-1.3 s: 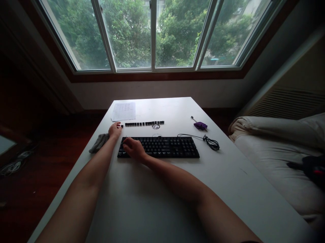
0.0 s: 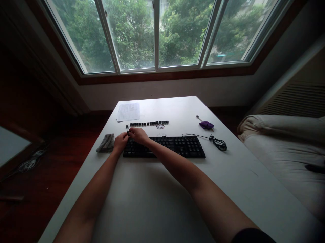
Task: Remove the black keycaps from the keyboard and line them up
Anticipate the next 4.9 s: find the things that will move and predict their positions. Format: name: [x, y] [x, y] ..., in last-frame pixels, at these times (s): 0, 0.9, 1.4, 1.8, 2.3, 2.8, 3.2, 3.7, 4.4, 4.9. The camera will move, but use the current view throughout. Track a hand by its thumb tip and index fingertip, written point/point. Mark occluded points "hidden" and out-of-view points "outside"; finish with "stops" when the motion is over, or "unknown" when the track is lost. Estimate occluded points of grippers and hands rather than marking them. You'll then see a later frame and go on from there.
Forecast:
black keycap puller: [129, 132] [133, 136] [138, 134] stops
black keycap: hidden hidden [133, 138] [133, 138] [128, 136] [129, 129] stops
left hand: [127, 137]/[130, 136] [128, 136]/[130, 136] [132, 139]/[134, 136] [133, 140]/[135, 136] [129, 136]/[129, 131] [129, 131]/[131, 128] [130, 128]/[131, 125] stops
right hand: [130, 134]/[129, 133] [134, 138]/[134, 137] [138, 135]/[138, 135] [139, 136]/[138, 136] stops

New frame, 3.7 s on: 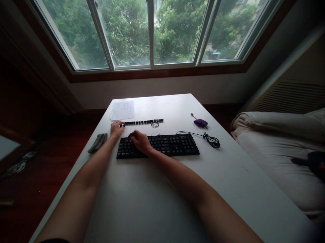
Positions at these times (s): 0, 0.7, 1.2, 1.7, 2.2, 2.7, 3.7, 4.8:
left hand: [124, 127]/[125, 124] [123, 127]/[124, 123] [122, 127]/[123, 123] [118, 131]/[120, 129] [121, 133]/[123, 132] stops
right hand: [132, 137]/[131, 137] [132, 137]/[131, 136] [131, 137]/[131, 136] [133, 135]/[132, 133] [131, 136]/[128, 135] [127, 134]/[126, 133] [127, 138]/[127, 138] [132, 138]/[131, 138]

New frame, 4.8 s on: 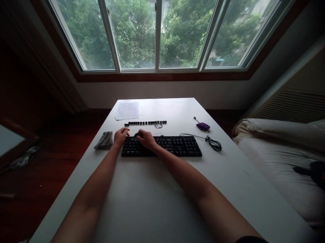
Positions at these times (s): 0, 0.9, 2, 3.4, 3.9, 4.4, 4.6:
black keycap puller: [136, 135] [141, 130] stops
black keycap: hidden [136, 134] [135, 134] [127, 132] stops
left hand: [128, 131]/[129, 131] [136, 135]/[138, 131] [135, 135]/[137, 132] [127, 133]/[128, 129] [127, 133]/[129, 131] [126, 134]/[127, 131] [126, 132]/[127, 129]
right hand: [138, 137]/[137, 137] [143, 131]/[142, 132] stops

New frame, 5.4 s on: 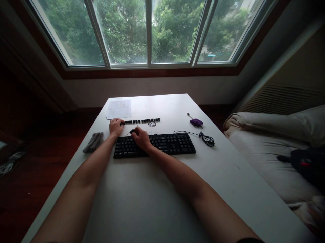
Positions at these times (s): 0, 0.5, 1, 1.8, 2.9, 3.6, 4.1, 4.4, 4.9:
left hand: [123, 125]/[124, 123] [123, 125]/[123, 123] [123, 125]/[123, 123] [119, 126]/[121, 124] [123, 135]/[124, 133] [128, 140]/[129, 137] stops

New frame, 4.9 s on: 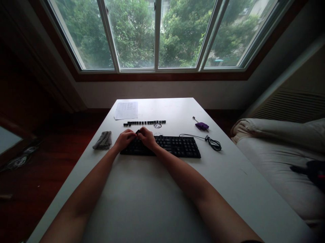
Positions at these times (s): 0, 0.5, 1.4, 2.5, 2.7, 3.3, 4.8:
black keycap puller: [138, 132] [139, 132] [139, 132] [138, 132] [138, 132] [138, 132] [147, 128]
black keycap: [135, 136] [129, 133] [132, 124] stops
left hand: [135, 137]/[136, 136] [130, 133]/[132, 130] [131, 126]/[134, 123] [133, 126]/[135, 124] [132, 125]/[134, 124] [132, 125]/[134, 124] [135, 137]/[137, 136]
right hand: [140, 134]/[140, 134] [140, 134]/[140, 134] [140, 134]/[140, 134] [140, 134]/[140, 134] [140, 134]/[140, 134] [140, 134]/[140, 134] [149, 128]/[149, 129]

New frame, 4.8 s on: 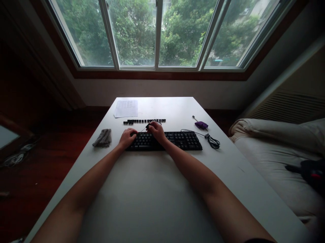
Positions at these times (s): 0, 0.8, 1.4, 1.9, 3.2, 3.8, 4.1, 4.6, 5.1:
black keycap puller: [148, 126] [153, 129] [154, 128] [154, 128] [143, 123] [145, 129] [147, 130] [150, 129] [147, 132]
left hand: [135, 135]/[138, 134] [137, 135]/[139, 134] [140, 140]/[142, 136] [142, 150]/[144, 133] [141, 141]/[142, 136] [141, 140]/[142, 137] [141, 140]/[142, 137] [141, 138]/[142, 136] [141, 137]/[144, 133]
right hand: [149, 126]/[150, 127] [154, 129]/[154, 127] [155, 130]/[154, 129] [156, 129]/[155, 128] [144, 126]/[143, 125] [146, 131]/[146, 131] [148, 132]/[148, 132] [151, 130]/[150, 131] [149, 133]/[148, 134]

